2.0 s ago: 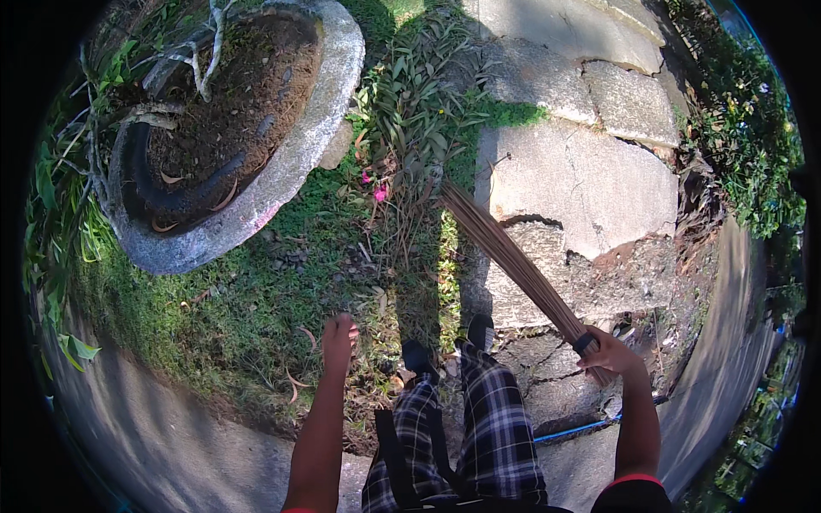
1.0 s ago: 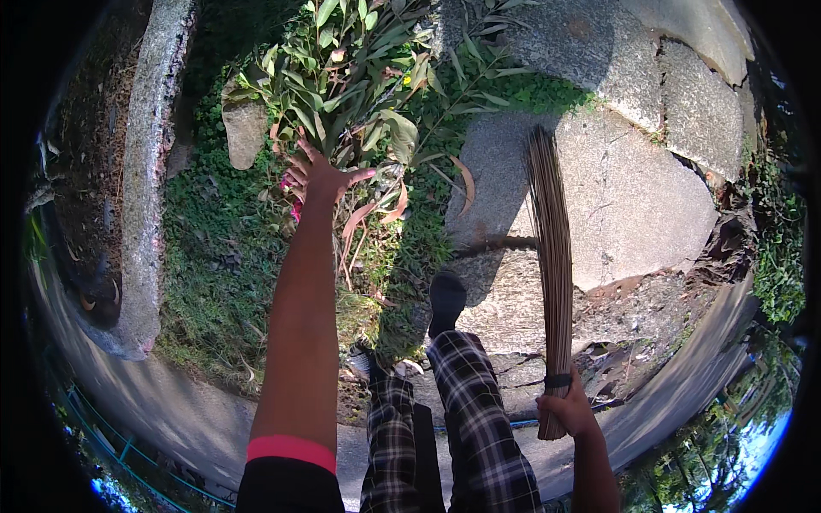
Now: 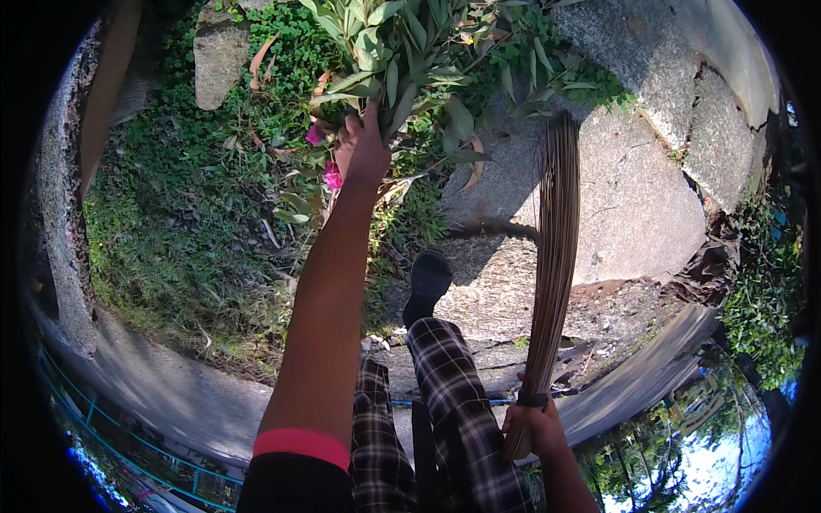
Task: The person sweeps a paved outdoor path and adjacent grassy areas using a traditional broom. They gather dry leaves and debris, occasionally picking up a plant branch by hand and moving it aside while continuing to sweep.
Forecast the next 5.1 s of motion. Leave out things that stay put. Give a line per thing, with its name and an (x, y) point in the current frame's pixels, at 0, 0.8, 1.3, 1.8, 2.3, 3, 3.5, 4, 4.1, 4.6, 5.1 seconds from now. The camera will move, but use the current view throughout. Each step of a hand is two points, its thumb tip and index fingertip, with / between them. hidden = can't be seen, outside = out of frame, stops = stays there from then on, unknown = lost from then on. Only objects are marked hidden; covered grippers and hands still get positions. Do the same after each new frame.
brown stick broom: (554, 276) (410, 289) (441, 227) (363, 335) (364, 358) (310, 367) (361, 376) (461, 353) (405, 312) (353, 340) (270, 397)
bunch of leafy green branches: (382, 71) (199, 342) (189, 387) (184, 425) (186, 451) (191, 447) (191, 439) (177, 440) (175, 439) (183, 441) (189, 442)
left hand: (382, 144)/(368, 98) (258, 374)/(225, 370) (259, 410)/(236, 419) (248, 427)/(230, 437) (226, 429)/(219, 444) (229, 426)/(224, 443) (236, 420)/(232, 433) (229, 420)/(220, 437) (229, 420)/(222, 436) (229, 419)/(225, 431) (234, 421)/(231, 433)
right hand: (516, 408)/(528, 379) (395, 372)/(416, 320) (405, 303)/(443, 228) (430, 444)/(439, 380) (398, 425)/(407, 389) (348, 435)/(352, 383) (356, 419)/(378, 378) (444, 419)/(495, 354) (383, 368)/(445, 308) (403, 430)/(421, 356) (343, 450)/(319, 401)

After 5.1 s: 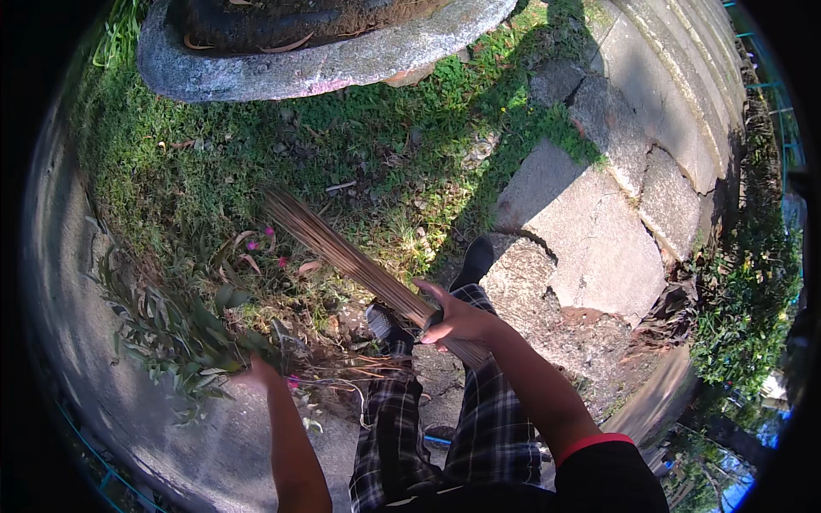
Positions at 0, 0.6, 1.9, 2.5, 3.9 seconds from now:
brown stick broom: (372, 273) (430, 248) (415, 193) (466, 180) (554, 348)
bunch of leafy green branches: (192, 336) (209, 409) (264, 471) (243, 427) hidden
left hand: (253, 349)/(232, 371) (254, 391)/(246, 414) (279, 444)/(290, 461) (253, 405)/(264, 422) (94, 415)/(106, 423)
right hand: (432, 337)/(420, 285) (440, 317)/(455, 274) (400, 236)/(422, 211) (468, 253)/(484, 217) (544, 344)/(542, 350)

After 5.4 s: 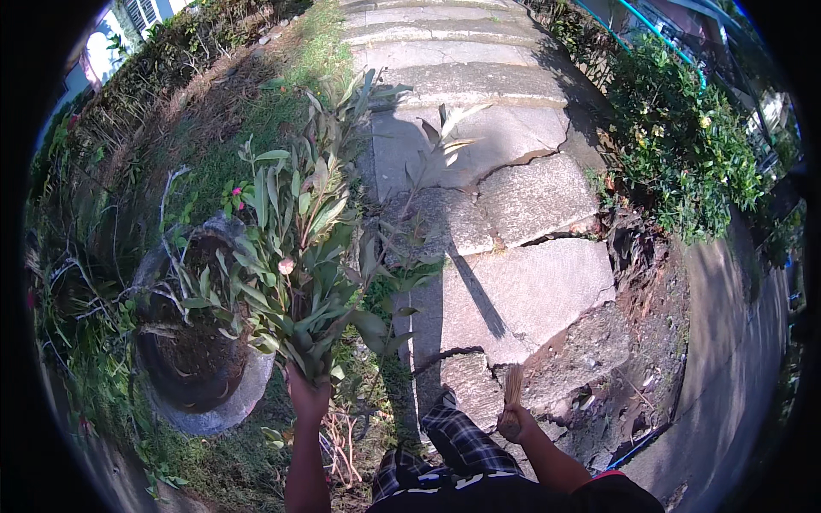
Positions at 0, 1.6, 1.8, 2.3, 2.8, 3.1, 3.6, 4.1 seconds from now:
brown stick broom: (513, 395) (427, 132) (415, 112) (425, 64) (352, 70) (360, 59) (333, 68) (350, 56)
bunch of leafy green branches: (305, 269) (272, 152) (274, 130) (253, 97) (246, 105) (238, 106) stops
left hand: (324, 378)/(296, 351) (298, 187)/(272, 184) (299, 155)/(276, 153) (283, 110)/(261, 111) (272, 109)/(252, 114) (260, 107)/(239, 113) stops
right hand: (508, 407)/(506, 410) (442, 162)/(448, 162) (432, 129)/(438, 132) (432, 76)/(436, 79) (350, 77)/(353, 80) (374, 56)/(377, 61) (344, 64)/(349, 69) (347, 63)/(352, 66)

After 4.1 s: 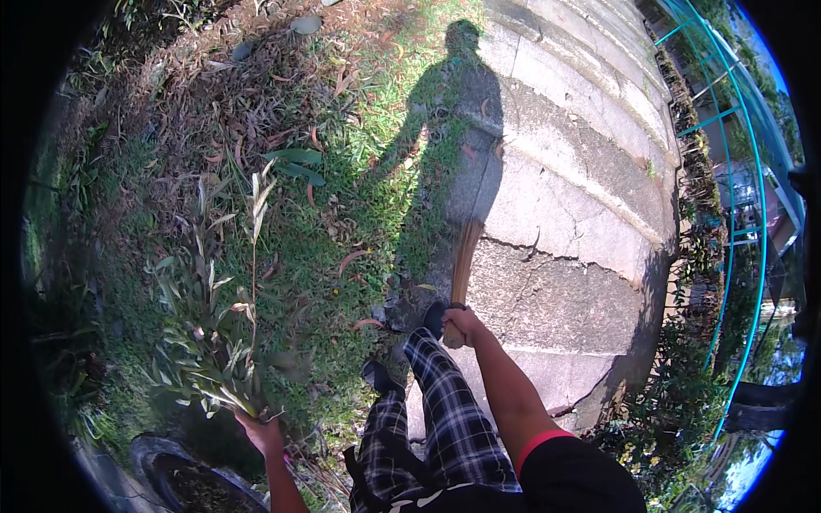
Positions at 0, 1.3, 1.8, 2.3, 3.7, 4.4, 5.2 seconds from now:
brown stick broom: (460, 280) (581, 217) (565, 171) (414, 172) (346, 117) (395, 67) (385, 31)
bunch of leafy green branches: (216, 346) (241, 235) (245, 193) (240, 204) (199, 214) (210, 131) (185, 59)
left hand: (272, 414)/(234, 404) (276, 333)/(233, 314) (290, 301)/(240, 284) (297, 298)/(247, 289) (265, 278)/(221, 286) (252, 202)/(210, 200) (226, 106)/(189, 112)
right hand: (447, 321)/(451, 317) (568, 231)/(567, 236) (580, 234)/(577, 228) (496, 221)/(473, 199) (411, 135)/(390, 125) (406, 89)/(413, 92) (413, 42)/(408, 45)

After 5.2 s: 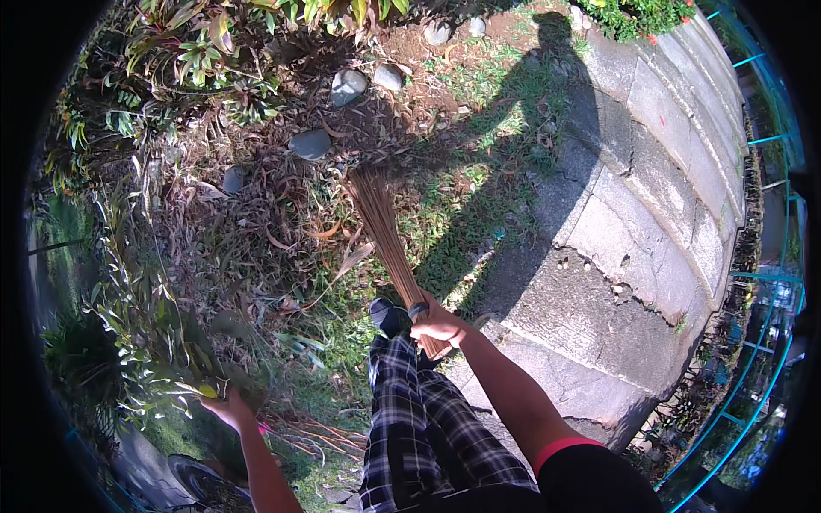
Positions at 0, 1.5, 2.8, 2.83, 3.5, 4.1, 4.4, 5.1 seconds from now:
brown stick broom: (396, 260) (356, 250) (565, 119) (553, 121) (527, 69) (568, 56) (443, 161) (417, 205)
bunch of leafy green branches: (167, 346) (243, 305) stops
left hand: (229, 388)/(199, 389) (289, 330)/(282, 332) (439, 182)/(427, 182) (440, 181)/(427, 181) (453, 184)/(438, 186) (423, 235)/(409, 239) (419, 244)/(411, 248) (393, 299)/(390, 301)
right hand: (419, 326)/(426, 283) (432, 303)/(417, 258) (564, 153)/(579, 146) (554, 163)/(567, 149) (538, 106)/(542, 91) (576, 95)/(579, 86) (495, 204)/(480, 177) (478, 258)/(463, 219)

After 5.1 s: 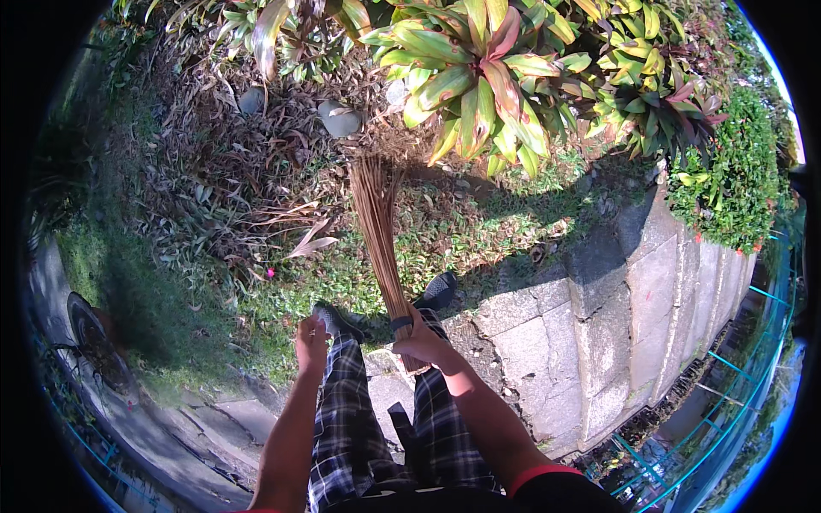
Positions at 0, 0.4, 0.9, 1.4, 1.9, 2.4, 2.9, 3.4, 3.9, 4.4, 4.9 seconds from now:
brown stick broom: (386, 263) (532, 244) (366, 265) (371, 230) (496, 175) (424, 210) (380, 150) (360, 155) (353, 188) (411, 217) (317, 246)
left hand: (320, 321)/(317, 318) (300, 313)/(301, 310) (276, 324)/(279, 321) (277, 336)/(279, 333) (260, 324)/(264, 321) (263, 330)/(267, 328) (279, 332)/(281, 331) (274, 324)/(275, 322) (270, 328)/(273, 326) (275, 336)/(278, 334) (276, 342)/(277, 340)
right hand: (402, 343)/(415, 298) (530, 337)/(538, 315) (441, 366)/(443, 333) (372, 299)/(384, 281) (501, 268)/(510, 249) (481, 318)/(489, 267) (389, 210)/(403, 183) (345, 205)/(375, 173) (414, 283)/(414, 222) (507, 322)/(506, 265) (317, 324)/(338, 279)

